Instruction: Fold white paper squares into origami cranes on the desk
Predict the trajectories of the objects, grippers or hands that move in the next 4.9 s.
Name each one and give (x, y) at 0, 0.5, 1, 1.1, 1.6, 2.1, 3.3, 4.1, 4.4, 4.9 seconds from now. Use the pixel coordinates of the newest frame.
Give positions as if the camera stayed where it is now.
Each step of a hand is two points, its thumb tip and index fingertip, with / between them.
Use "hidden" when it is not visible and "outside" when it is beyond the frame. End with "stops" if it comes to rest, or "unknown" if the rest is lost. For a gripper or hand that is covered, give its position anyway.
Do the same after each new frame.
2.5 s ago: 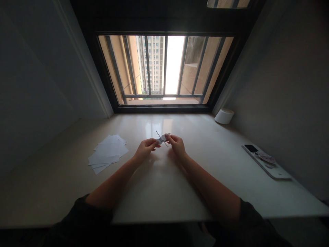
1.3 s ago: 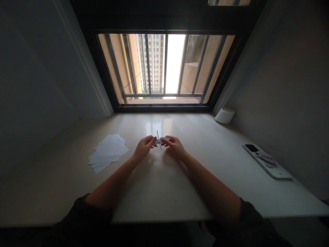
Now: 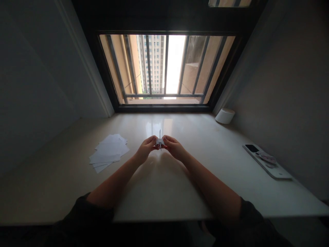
left hand: (158, 138)/(158, 144) (158, 138)/(160, 144) (158, 138)/(161, 143) (158, 137)/(162, 143) (160, 139)/(159, 140) (160, 140)/(160, 140) (159, 140)/(159, 140) (157, 139)/(158, 135) stops
right hand: (164, 139)/(164, 144) (165, 138)/(163, 141) (165, 139)/(161, 133) (165, 138)/(161, 134) (164, 140)/(161, 135) (165, 140)/(161, 137) (166, 139)/(167, 145) (161, 139)/(158, 143) stops

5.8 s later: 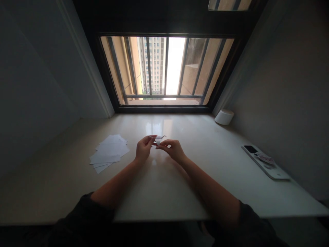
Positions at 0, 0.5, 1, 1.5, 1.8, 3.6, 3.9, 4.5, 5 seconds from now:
white origami crane: (159, 141) (161, 142) (201, 137) (205, 141) stops
white paper square: hidden hidden hidden hidden hidden hidden (124, 131) (154, 139) (154, 140)
left hand: (155, 138)/(156, 137) (157, 140)/(158, 139) (158, 140)/(161, 141) stops
right hand: (157, 147)/(158, 147) (166, 138)/(166, 139) (206, 134)/(206, 135) (211, 139)/(211, 139) (212, 135)/(211, 134) (157, 150)/(156, 151) (156, 147)/(155, 144) (159, 142)/(160, 143) (161, 140)/(161, 140)

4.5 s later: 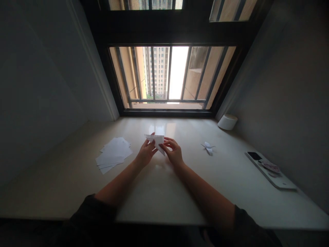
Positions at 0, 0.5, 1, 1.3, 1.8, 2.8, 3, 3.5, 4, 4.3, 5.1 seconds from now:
left hand: (155, 140)/(155, 134) (155, 141)/(155, 137) (158, 143)/(156, 138) (158, 144)/(156, 139) (158, 144)/(156, 139) (158, 142)/(158, 142) (158, 141)/(157, 142) (154, 139)/(154, 140) (154, 140)/(151, 145) (158, 142)/(158, 144) (162, 147)/(163, 148)
right hand: (161, 145)/(162, 146) (163, 144)/(164, 144) (164, 144)/(162, 140) (164, 144)/(162, 140) (165, 143)/(162, 140) (162, 142)/(159, 143) (161, 142)/(160, 145) (161, 143)/(160, 147) (159, 145)/(161, 150) (161, 145)/(162, 150) (171, 137)/(171, 142)

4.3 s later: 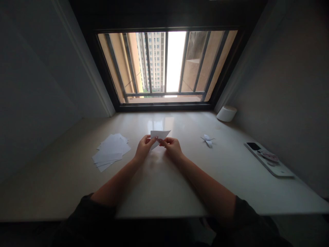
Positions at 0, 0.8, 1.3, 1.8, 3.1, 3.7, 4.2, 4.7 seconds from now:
white paper square: (158, 137) (160, 137) (156, 135) (159, 135) (145, 137) (149, 138) (150, 138) (160, 137)
left hand: (157, 137)/(156, 139) (161, 142)/(161, 143) (157, 140)/(157, 140) (159, 140)/(161, 140) (142, 128)/(142, 131) (148, 133)/(149, 135) (149, 131)/(154, 134) (160, 151)/(157, 129)
right hand: (159, 140)/(161, 145) (170, 131)/(170, 136) (179, 128)/(177, 130) (162, 137)/(161, 142) (156, 147)/(157, 149) (152, 152)/(150, 142) (156, 145)/(154, 142) (166, 138)/(164, 133)

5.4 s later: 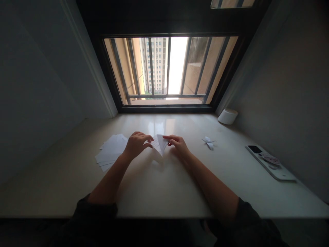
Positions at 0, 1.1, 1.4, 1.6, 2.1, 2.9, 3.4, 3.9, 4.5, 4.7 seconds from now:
white paper square: (159, 143) (160, 131) (159, 133) (157, 136) (158, 138) (158, 142) (158, 143) (160, 141) stops
left hand: (154, 146)/(153, 143) (150, 135)/(149, 133) (154, 136)/(151, 129) (153, 135)/(153, 130) (157, 138)/(155, 132) stops
right hand: (170, 141)/(163, 137) (170, 135)/(170, 135) (169, 135)/(169, 134) (167, 137)/(167, 135) (164, 138)/(164, 132) (165, 139)/(163, 135) (164, 140)/(162, 136) (164, 138)/(169, 130) (162, 140)/(162, 142) (162, 140)/(162, 142)

